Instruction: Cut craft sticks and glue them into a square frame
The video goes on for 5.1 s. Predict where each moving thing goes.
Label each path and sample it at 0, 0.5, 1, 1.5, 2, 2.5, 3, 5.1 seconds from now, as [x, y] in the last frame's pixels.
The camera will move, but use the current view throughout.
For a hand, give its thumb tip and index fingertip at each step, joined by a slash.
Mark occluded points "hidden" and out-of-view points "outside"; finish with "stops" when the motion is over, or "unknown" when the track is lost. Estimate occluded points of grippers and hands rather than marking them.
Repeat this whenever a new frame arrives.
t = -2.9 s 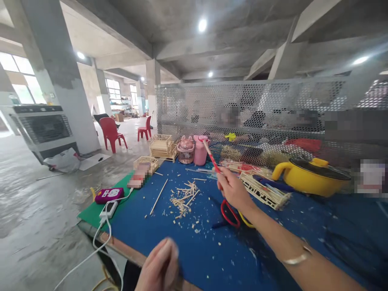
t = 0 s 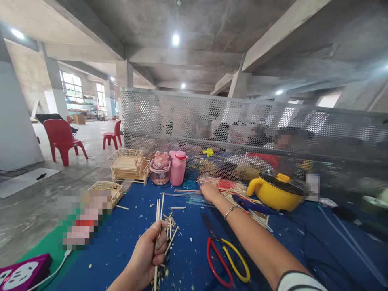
bundle of wooden sticks: [158, 238] [151, 238] [160, 256] [147, 238] [184, 252] [201, 282] outside [179, 264]
chopstick pair in red-printed wrapper: hidden [185, 226] [170, 253] [159, 229] [196, 252] [212, 268] [234, 274] hidden
left hand: [163, 217]/[167, 226] [165, 219]/[167, 225] [181, 244]/[172, 251] [165, 223]/[160, 229] [196, 227]/[195, 229] [227, 270]/[224, 283] outside [191, 244]/[195, 255]
right hand: [200, 192]/[200, 188] [194, 207]/[187, 202] [186, 225]/[178, 214] [203, 186]/[204, 179] [197, 285]/outside [231, 277]/outside [258, 223]/[250, 233] outside

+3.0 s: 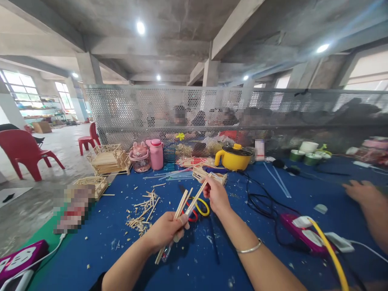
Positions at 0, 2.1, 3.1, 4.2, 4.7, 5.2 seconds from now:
bundle of wooden sticks: [174, 224] [155, 212] [156, 213] [153, 211] stops
small wooden stick basket frame: [209, 175] [209, 175] [221, 189] [224, 193] stops
left hand: [190, 216]/[187, 233] [163, 197]/[168, 205] [164, 198]/[168, 206] [159, 193]/[164, 201] [155, 191]/[162, 200] [156, 191]/[162, 200]
right hand: [208, 174]/[205, 182] [246, 224]/[244, 219] [231, 194]/[231, 188] [182, 182]/[181, 183] unknown

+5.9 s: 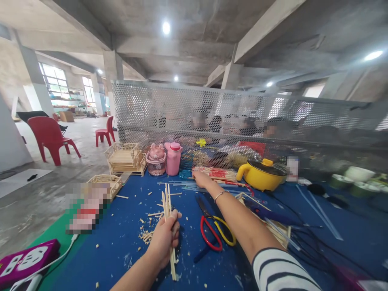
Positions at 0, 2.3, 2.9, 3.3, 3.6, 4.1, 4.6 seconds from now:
bundle of wooden sticks: [170, 230] [161, 221] [181, 241] [196, 266] [182, 248] [176, 231] [177, 230]
left hand: [178, 208]/[181, 216] [159, 197]/[165, 201] [187, 221]/[192, 220] [212, 259]/[215, 270] [196, 230]/[197, 238] [190, 221]/[191, 229] [189, 219]/[191, 229]

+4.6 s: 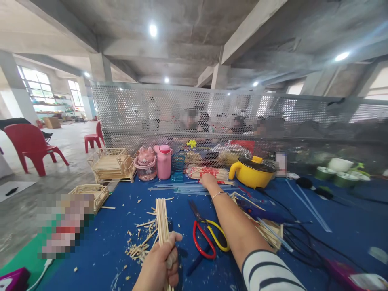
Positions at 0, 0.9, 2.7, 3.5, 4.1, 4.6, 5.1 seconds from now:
bundle of wooden sticks: [164, 241] [141, 227] [145, 235] [149, 243] [148, 237] [142, 230] [154, 241]
chopstick pair in red-printed wrapper: hidden hidden hidden hidden hidden [165, 247] [178, 246]
left hand: [177, 227]/[180, 237] [155, 213]/[160, 218] [149, 213]/[153, 214] [154, 217]/[160, 234] [157, 213]/[163, 220] [156, 215]/[162, 219] [171, 230]/[180, 231]
right hand: [200, 180]/[203, 177] outside/[173, 265] outside [185, 188]/[185, 186] [186, 181]/[183, 181] outside/[176, 289] [174, 285]/outside

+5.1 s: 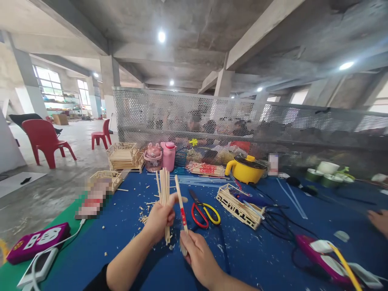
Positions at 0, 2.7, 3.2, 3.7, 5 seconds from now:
bundle of wooden sticks: [165, 205] [165, 197] [176, 212] [202, 227] [147, 200]
red and yellow scissors: [203, 210] [203, 210] [204, 213] [280, 277] [231, 229]
left hand: [178, 197]/[183, 201] [176, 200]/[173, 206] [182, 214]/[179, 222] [198, 236]/[198, 235] [154, 205]/[150, 207]
right hand: [179, 230]/[185, 252] outside [210, 219]/[207, 209] [273, 276]/[269, 261] [156, 196]/[157, 184]

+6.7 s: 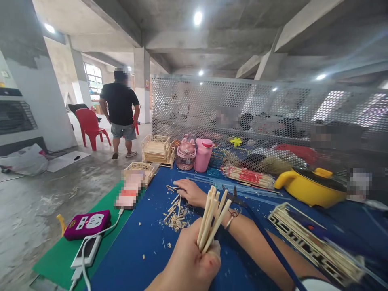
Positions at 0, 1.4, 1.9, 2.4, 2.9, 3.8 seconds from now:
bundle of wooden sticks: [207, 234] [200, 230] [202, 231] [215, 232] [220, 233] [233, 256]
small wooden stick basket frame: [315, 247] [315, 247] [315, 247] [302, 232] [305, 228] [305, 228]
pile of wood offcuts: [177, 212] [164, 209] stops
left hand: [217, 251]/[211, 248] [221, 246]/[207, 252] [210, 237]/[208, 240] [214, 240]/[214, 240] [217, 241]/[214, 240] [230, 266]/[227, 261]
right hand: [178, 189]/[175, 186] [202, 227]/[209, 200] outside [324, 250]/[323, 249] outside [261, 281]/[245, 239]

